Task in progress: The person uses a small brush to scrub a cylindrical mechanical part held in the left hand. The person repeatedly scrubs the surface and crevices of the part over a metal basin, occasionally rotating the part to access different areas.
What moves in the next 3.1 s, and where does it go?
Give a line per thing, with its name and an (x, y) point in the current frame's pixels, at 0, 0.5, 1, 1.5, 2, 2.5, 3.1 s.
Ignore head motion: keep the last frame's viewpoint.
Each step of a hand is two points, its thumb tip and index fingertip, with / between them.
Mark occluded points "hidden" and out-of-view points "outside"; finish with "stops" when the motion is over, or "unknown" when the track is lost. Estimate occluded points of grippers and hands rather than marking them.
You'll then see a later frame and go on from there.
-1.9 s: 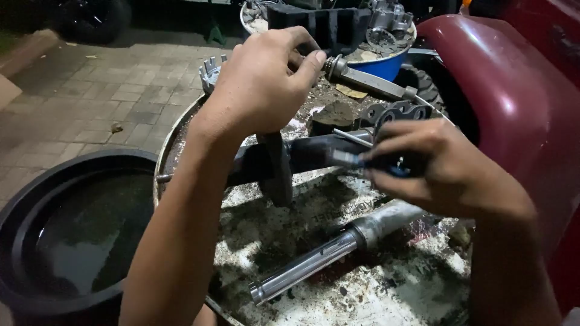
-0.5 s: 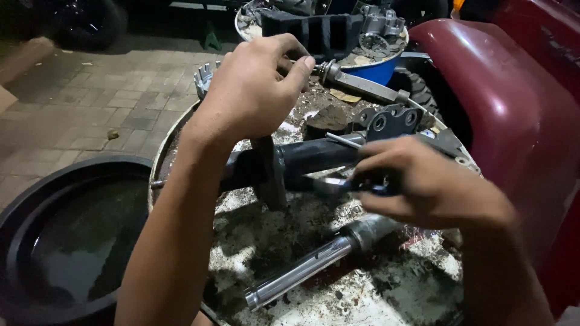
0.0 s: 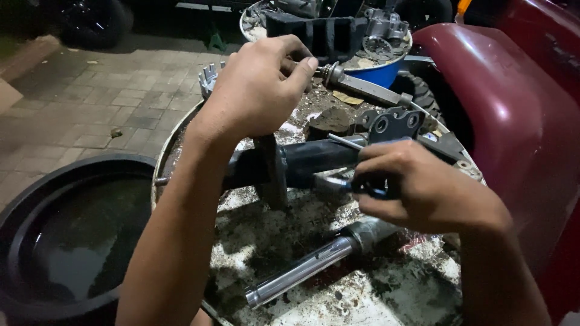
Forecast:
blue-handled paintbrush: (359, 186) (361, 155) (349, 183) (353, 177) (361, 154) (357, 171) (363, 142)
left hand: (314, 61)/(311, 65) (319, 62)/(314, 64) (317, 63)/(314, 66) (317, 64)/(314, 64) (319, 67)/(314, 66) (323, 71)/(316, 68) (326, 74)/(315, 70)
right hand: (351, 204)/(357, 202) (354, 172)/(357, 163) (348, 205)/(343, 182) (348, 196)/(341, 185) (349, 167)/(350, 155) (351, 189)/(346, 183) (357, 151)/(357, 136)

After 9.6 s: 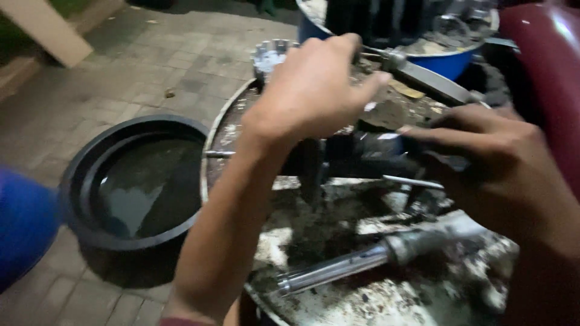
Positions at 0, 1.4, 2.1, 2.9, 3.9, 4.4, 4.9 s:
blue-handled paintbrush: (413, 148) (401, 138) (396, 153) (401, 139) stops
left hand: (386, 77)/(353, 66) (381, 79)/(359, 69) (380, 80)/(358, 71) (379, 81)/(359, 72) (383, 76)/(359, 61) (383, 77)/(358, 52) (384, 76)/(359, 62)
right hand: (421, 159)/(401, 133) (396, 136)/(393, 124) (392, 151)/(392, 141) (396, 137)/(398, 134) (395, 138)/(401, 125) (396, 138)/(398, 128) (390, 139)/(397, 126)

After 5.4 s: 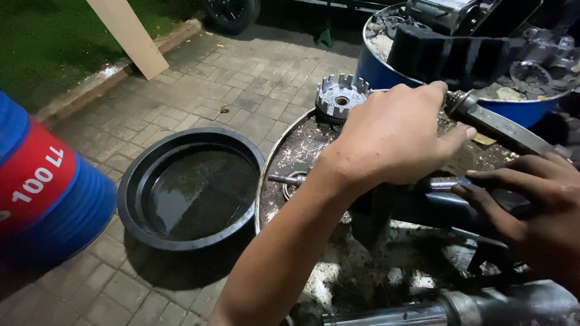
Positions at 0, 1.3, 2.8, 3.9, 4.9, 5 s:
blue-handled paintbrush: (473, 187) (473, 188) (470, 213) (467, 207) (519, 200) (521, 186)
left hand: (471, 128)/(437, 105) (471, 129)/(442, 96) (474, 127)/(441, 96) (477, 125)/(442, 86) (484, 131)/(445, 96) (487, 132)/(448, 101)
right hand: (464, 187)/(470, 175) (460, 187)/(469, 176) (459, 213)/(461, 192) (456, 214)/(462, 194) (490, 210)/(503, 183) (481, 192)/(510, 162)

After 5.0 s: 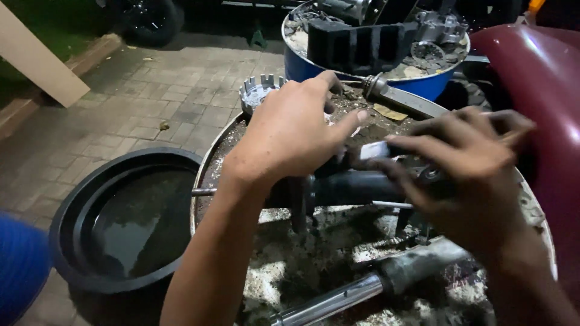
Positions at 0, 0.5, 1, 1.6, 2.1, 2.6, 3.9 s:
blue-handled paintbrush: (403, 155) (379, 170) (369, 185) (367, 200) (365, 201) (369, 206) (398, 186)
left hand: (367, 114)/(338, 89) (365, 114)/(337, 95) (355, 97)/(334, 106) (356, 97)/(338, 91) (352, 96)/(337, 101) (354, 96)/(335, 103) (355, 101)/(337, 91)
right hand: (377, 167)/(392, 136) (365, 189)/(379, 163) (351, 202)/(363, 179) (363, 230)/(367, 208) (363, 224)/(364, 208) (354, 232)/(352, 217) (370, 223)/(394, 177)

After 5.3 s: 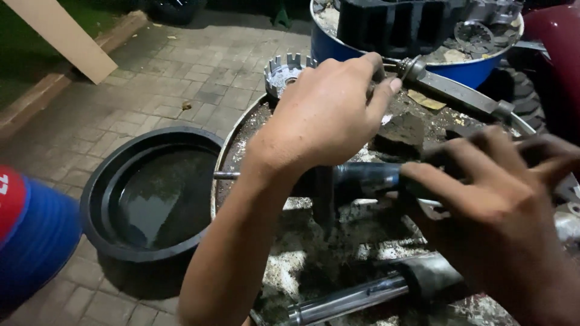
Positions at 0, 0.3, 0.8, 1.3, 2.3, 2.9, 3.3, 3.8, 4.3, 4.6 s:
black shock absorber strut: (370, 181) (368, 181) (367, 182) (373, 181) (378, 181) (374, 185) (388, 183) (390, 190) (389, 182) (371, 185)
blue-handled paintbrush: (408, 180) (411, 191) (429, 243) (464, 251) stops
dark dirty sponge: (400, 135) (400, 135) (400, 135) (400, 135) (395, 131) (373, 137) (354, 213) (360, 142) (359, 215) (401, 132)
left hand: (396, 80)/(376, 80) (393, 81)/(371, 96) (393, 82)/(375, 89) (404, 82)/(378, 59) (344, 98)/(374, 74) (392, 68)/(379, 43) (404, 64)/(378, 38) (400, 62)/(379, 44) (399, 65)/(382, 58) (397, 62)/(384, 72)
right hand: (410, 195)/(406, 164) (407, 210)/(408, 183) (410, 217)/(408, 181) (417, 191)/(425, 154) (400, 148)/(395, 110) (365, 162)/(359, 151) (374, 240)/(364, 249) (349, 145)/(345, 138) (375, 253)/(369, 258) (379, 133)/(361, 119)

